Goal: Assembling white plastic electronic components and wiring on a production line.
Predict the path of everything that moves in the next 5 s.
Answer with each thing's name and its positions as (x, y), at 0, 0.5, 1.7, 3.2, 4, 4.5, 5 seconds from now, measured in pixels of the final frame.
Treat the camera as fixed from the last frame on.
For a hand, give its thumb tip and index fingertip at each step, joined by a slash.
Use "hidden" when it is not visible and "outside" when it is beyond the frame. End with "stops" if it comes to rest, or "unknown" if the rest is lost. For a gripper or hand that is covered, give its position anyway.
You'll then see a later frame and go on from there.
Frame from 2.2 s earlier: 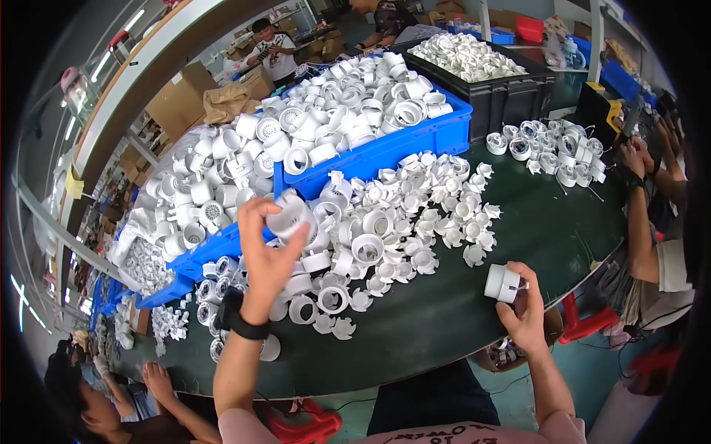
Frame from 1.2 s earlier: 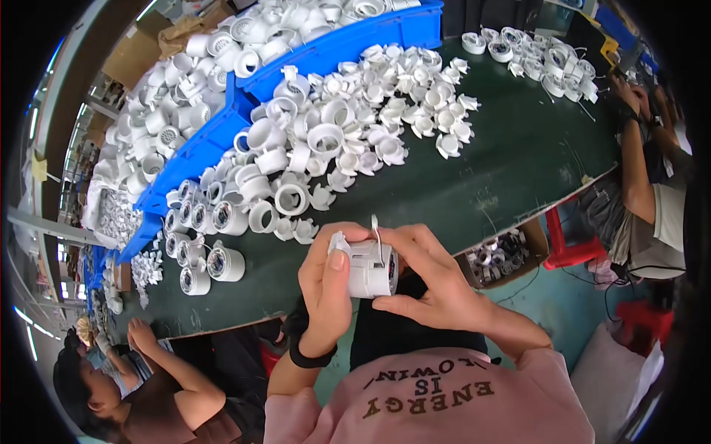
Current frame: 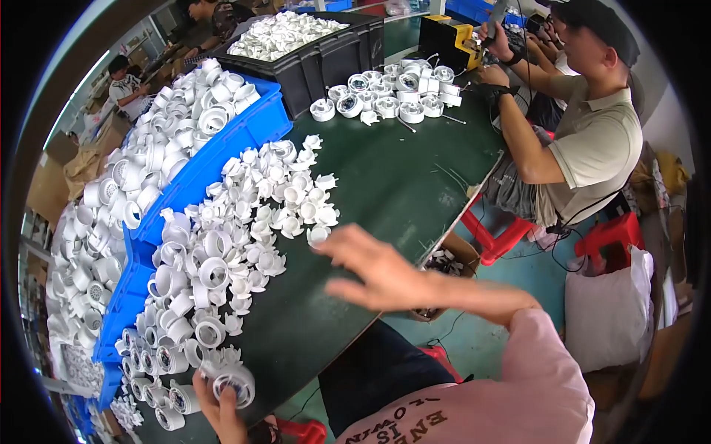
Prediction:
white cylindrical plastic housing: (228, 383) (200, 410) (200, 410) (200, 410) hidden hidden hidden
round white wired module: (234, 388) (195, 414) (195, 414) (195, 414) hidden hidden hidden
white cylindrical plastic housing: hidden hidden (104, 253) (282, 360) (217, 400) (192, 413) (192, 415)
round white wired module: hidden (426, 89) (351, 200) (308, 354) (220, 405) (187, 421) (184, 418)
left hand: (231, 389)/(209, 365) (201, 420)/(197, 410) (112, 265)/(95, 276) (301, 383)/(264, 334) (200, 415)/(198, 408) (175, 419)/(162, 423) (113, 247)/(94, 252)
right hand: (337, 280)/(322, 242) (425, 98)/(433, 82) (361, 201)/(346, 177) (310, 386)/(296, 330) (403, 78)/(407, 57) (409, 86)/(412, 72) (391, 112)/(406, 98)

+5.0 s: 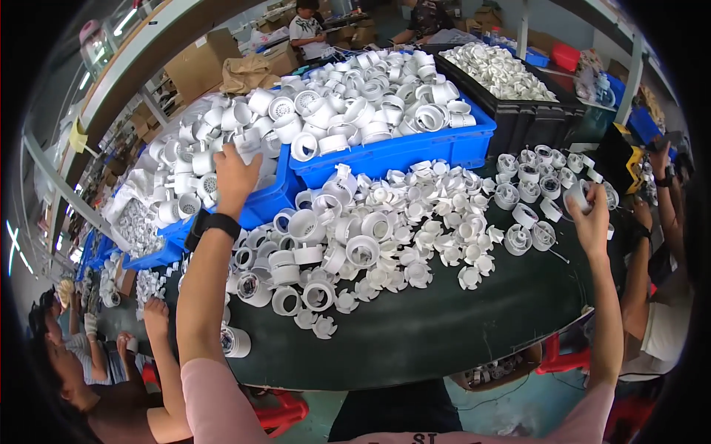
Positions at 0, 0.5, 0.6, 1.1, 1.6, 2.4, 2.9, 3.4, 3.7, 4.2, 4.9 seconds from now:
white cylindrical plastic housing: hidden hidden hidden (428, 345) (389, 350) (388, 355) (288, 356) (217, 333) stops
round white wired module: (578, 199) (502, 322) (494, 321) (448, 354) (415, 356) (411, 359) (291, 360) (207, 331) stops
left hand: (257, 157)/(233, 148) (224, 147)/(222, 153) (223, 154)/(221, 160) (381, 354)/(376, 344) (376, 349)/(367, 349) (382, 371)/(381, 372) (243, 346)/(239, 342) (191, 329)/(188, 326) (185, 352)/(177, 346) (275, 378)/(271, 372) (437, 382)/(437, 379)
right hand: (569, 203)/(584, 198) (500, 341)/(509, 299) (492, 344)/(504, 297) (413, 373)/(441, 321) (419, 383)/(424, 339) (401, 376)/(420, 343) (500, 294)/(510, 268) (525, 240)/(531, 228) (526, 237)/(527, 230) (521, 233)/(523, 231) (536, 274)/(535, 276)

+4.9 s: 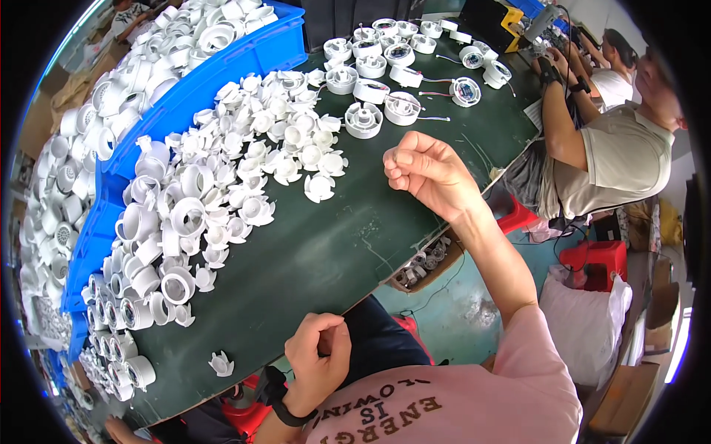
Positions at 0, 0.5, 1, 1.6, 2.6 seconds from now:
left hand: (343, 325)/(340, 322) (341, 323)/(338, 319) (346, 305)/(343, 302) (339, 290)/(342, 292) (348, 293)/(348, 294)
right hand: (403, 154)/(404, 156) (421, 176)/(404, 159) (458, 145)/(447, 151) (497, 13)/(493, 14) (412, 113)/(397, 80)

